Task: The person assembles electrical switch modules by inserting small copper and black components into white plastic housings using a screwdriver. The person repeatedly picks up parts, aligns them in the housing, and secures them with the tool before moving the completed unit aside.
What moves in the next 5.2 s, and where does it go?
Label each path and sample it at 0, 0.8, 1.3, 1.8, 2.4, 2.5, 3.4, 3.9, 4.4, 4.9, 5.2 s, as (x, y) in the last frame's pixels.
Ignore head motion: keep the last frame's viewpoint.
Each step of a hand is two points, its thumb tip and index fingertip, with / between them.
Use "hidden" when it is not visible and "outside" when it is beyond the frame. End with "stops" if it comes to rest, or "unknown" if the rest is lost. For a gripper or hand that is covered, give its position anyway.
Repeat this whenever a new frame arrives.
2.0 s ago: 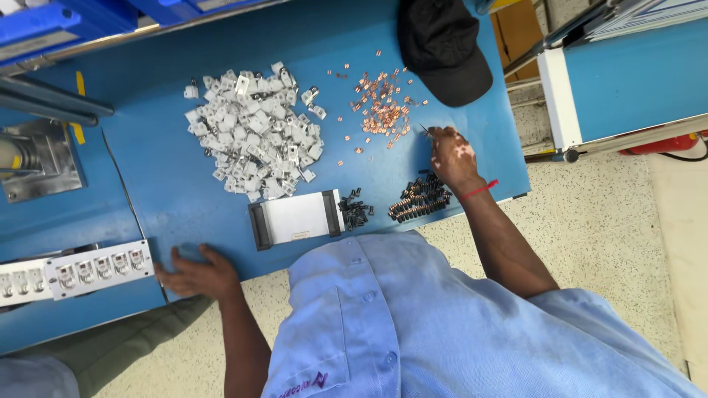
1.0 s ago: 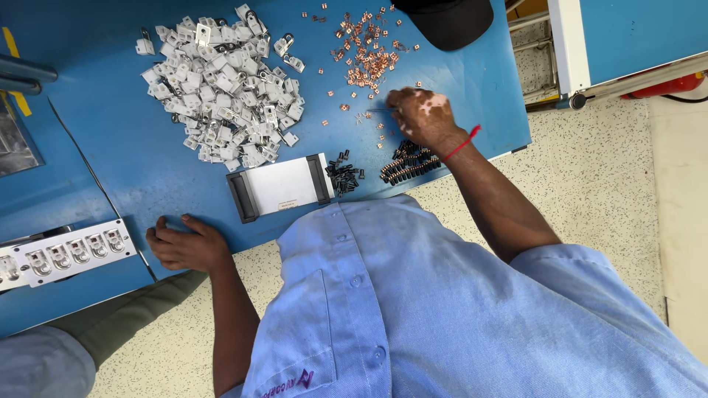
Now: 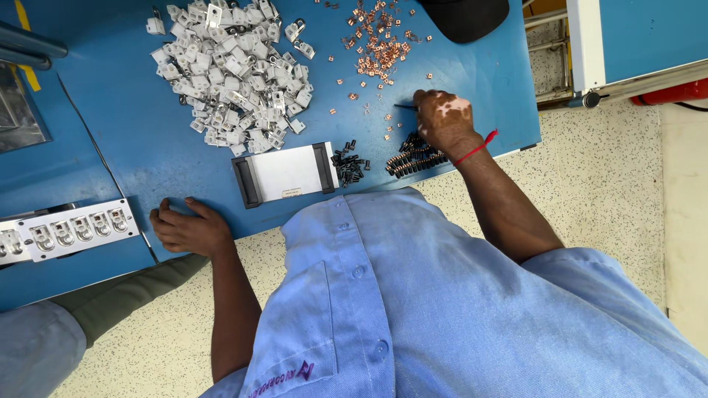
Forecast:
black tweezers: (412, 106) (398, 92) (413, 66) (406, 48) (404, 57) (398, 64) (414, 95) (393, 114) (395, 112) (384, 124) (392, 110)
left hand: (185, 199)/(164, 204) (186, 200)/(165, 204) (184, 197)/(164, 203) (182, 199)/(161, 205) (184, 201)/(162, 205) (186, 200)/(162, 205) (184, 201)/(165, 207) (203, 173)/(194, 168) (352, 154)/(355, 140) (348, 141)/(354, 134) (333, 140)/(338, 135)
right hand: (420, 112)/(419, 108) (406, 105)/(397, 86) (424, 72)/(420, 68) (424, 62)/(419, 57) (419, 74)/(411, 60) (413, 76)/(405, 63) (424, 100)/(419, 95) (396, 126)/(395, 115) (390, 120)/(399, 126) (391, 135)/(389, 122) (383, 127)/(385, 125)

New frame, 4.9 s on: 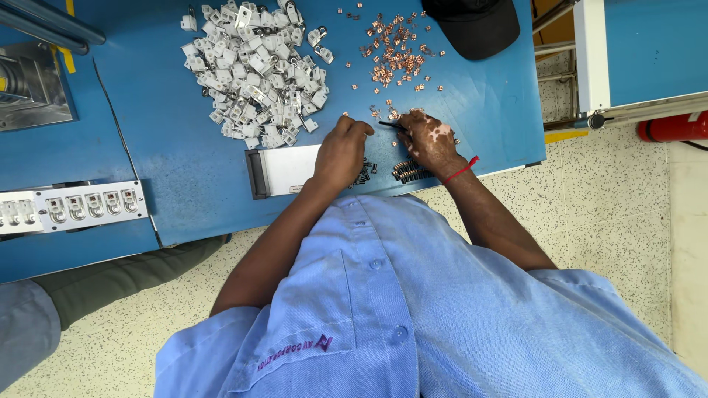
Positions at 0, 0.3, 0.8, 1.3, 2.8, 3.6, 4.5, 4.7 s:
black tweezers: (396, 127) (406, 113) (406, 122) (390, 125) (377, 184) (384, 151) (400, 117) (401, 119)
white plastic switch housing: hidden hidden hidden hidden (313, 102) (333, 143) (352, 150) (353, 150)
left hand: (361, 138)/(368, 132) (347, 136)/(353, 132) (345, 141)/(346, 134) (351, 146)/(348, 138) (319, 132)/(322, 123) (349, 144)/(331, 137) (367, 154)/(370, 141) (369, 156)/(372, 144)
right hand: (401, 138)/(401, 125) (396, 128)/(398, 127) (404, 130)/(408, 125) (391, 131)/(395, 129) (366, 194)/(372, 199) (375, 161)/(381, 155) (389, 130)/(382, 123) (399, 123)/(397, 115)

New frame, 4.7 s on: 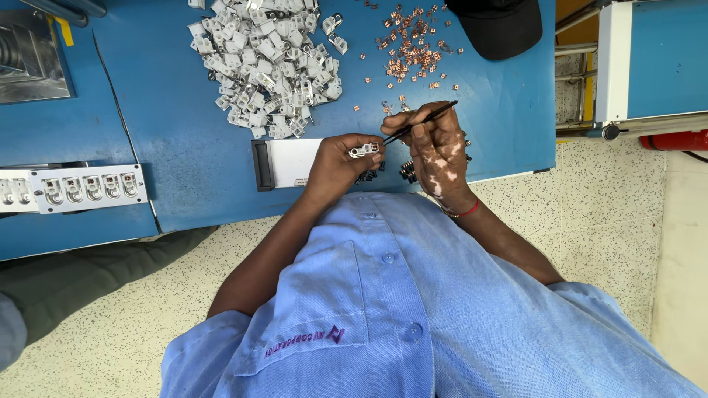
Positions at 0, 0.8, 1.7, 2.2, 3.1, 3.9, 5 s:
black tweezers: (420, 122) (411, 123) (382, 162) (374, 165) (379, 183) (348, 187) (336, 141)
five-slot metal jig plate: hidden (149, 177) (179, 184) (214, 206) (269, 184) (308, 161) (308, 161)
white plastic switch housing: (364, 150) (363, 144) (361, 171) (360, 186) (361, 202) (336, 207) (321, 148)
left hand: (380, 157)/(384, 145) (375, 159)/(377, 127) (220, 196)/(184, 189) (211, 188)/(224, 171) (252, 199)/(253, 185) (134, 231)/(120, 240) (176, 175)/(163, 178)
right hand: (419, 126)/(416, 118) (400, 134)/(404, 130) (365, 187)/(373, 171) (358, 188)/(364, 171) (365, 202)/(365, 186) (336, 207)/(336, 190) (319, 156)/(327, 133)

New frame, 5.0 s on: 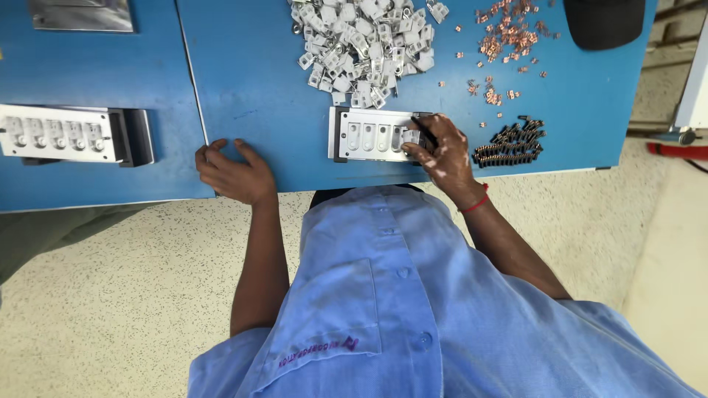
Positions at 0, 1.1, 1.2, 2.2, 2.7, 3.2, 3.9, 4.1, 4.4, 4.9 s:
black tweezers: (425, 132) (493, 139) (502, 131) (531, 138) (479, 160) (476, 178) (447, 178) (452, 165) (460, 158) (464, 152)
white plastic switch housing: (410, 137) (395, 147) stops
white plastic switch housing: hidden hidden hidden hidden hidden hidden hidden hidden (341, 68) (360, 96)
left hand: (236, 141)/(222, 143) (258, 141)/(243, 144) (257, 142)/(243, 144) (429, 160)/(430, 158) (448, 156)/(451, 154) (393, 88)/(380, 88) (354, 85)/(346, 75) (360, 95)/(350, 84) (354, 90)/(346, 83) (370, 103)/(357, 89)
right hand: (404, 145)/(416, 121) (480, 130)/(489, 128) (493, 126)/(502, 123) (508, 140)/(518, 137) (462, 166)/(467, 154) (472, 191)/(457, 177) (435, 191)/(428, 186) (438, 176)/(432, 171) (445, 169)/(441, 163) (451, 158)/(446, 153)

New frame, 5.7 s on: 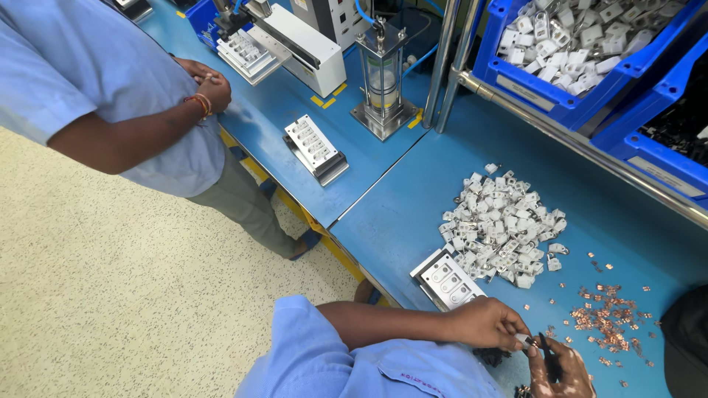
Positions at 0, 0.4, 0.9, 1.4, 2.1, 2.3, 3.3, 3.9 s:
black tweezers: (550, 357) (551, 353) (619, 361) (636, 389) (557, 307) (550, 302) (598, 378) (593, 377)
white plastic switch housing: (524, 339) (541, 327) (585, 330) (577, 310) (560, 308) (560, 310) (562, 316) (562, 316)
small black plastic plunger: (532, 343) (539, 342) (548, 341) hidden hidden hidden hidden hidden
left hand: (518, 350)/(527, 339) (516, 342)/(522, 336) (533, 339)/(543, 332) (525, 322)/(532, 308) (505, 312)/(521, 302) (524, 341)/(532, 339) (557, 341)/(558, 338) (558, 340)/(555, 338)
right hand: (534, 349)/(544, 340) (541, 344)/(551, 331) (619, 365)/(621, 361) (630, 390)/(628, 383) (548, 310)/(556, 309) (547, 306)/(553, 307) (578, 356)/(591, 356) (571, 351)/(585, 353)

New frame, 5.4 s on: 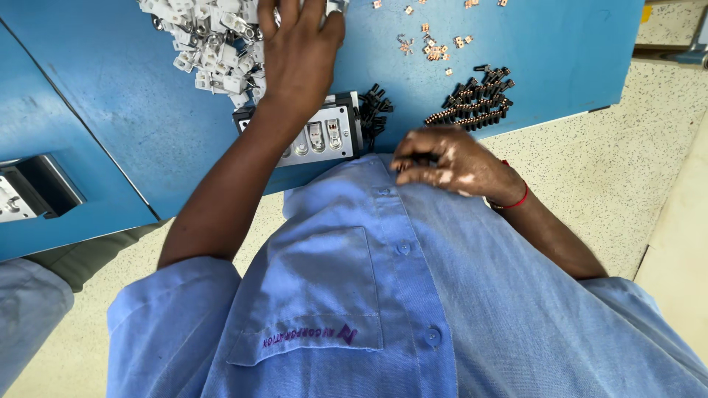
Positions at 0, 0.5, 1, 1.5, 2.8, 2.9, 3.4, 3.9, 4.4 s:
black tweezers: (420, 161) (429, 105) (417, 98) (444, 76) (422, 23) (419, 20) (434, 44) (425, 47) (409, 59)
white plastic switch housing: hidden (334, 3) (362, 99) (370, 105) (286, 107) (286, 107) stops
small black plastic plunger: (396, 168) (412, 110) (395, 97) (382, 103) hidden hidden hidden hidden hidden
left hand: (334, 38)/(333, 31) (335, 27)/(330, 15) (377, 109)/(379, 88) (380, 116)/(384, 98) (293, 117)/(278, 97) (295, 118)/(280, 97) (311, 118)/(299, 89) (369, 90)/(369, 69) (363, 94)/(375, 75)
right hand: (400, 177)/(401, 168) (405, 119)/(415, 101) (402, 99)/(405, 91) (435, 82)/(435, 82) (436, 37)/(429, 20) (431, 32)/(425, 15) (452, 51)/(444, 44) (442, 45)/(438, 45) (416, 71)/(415, 52)

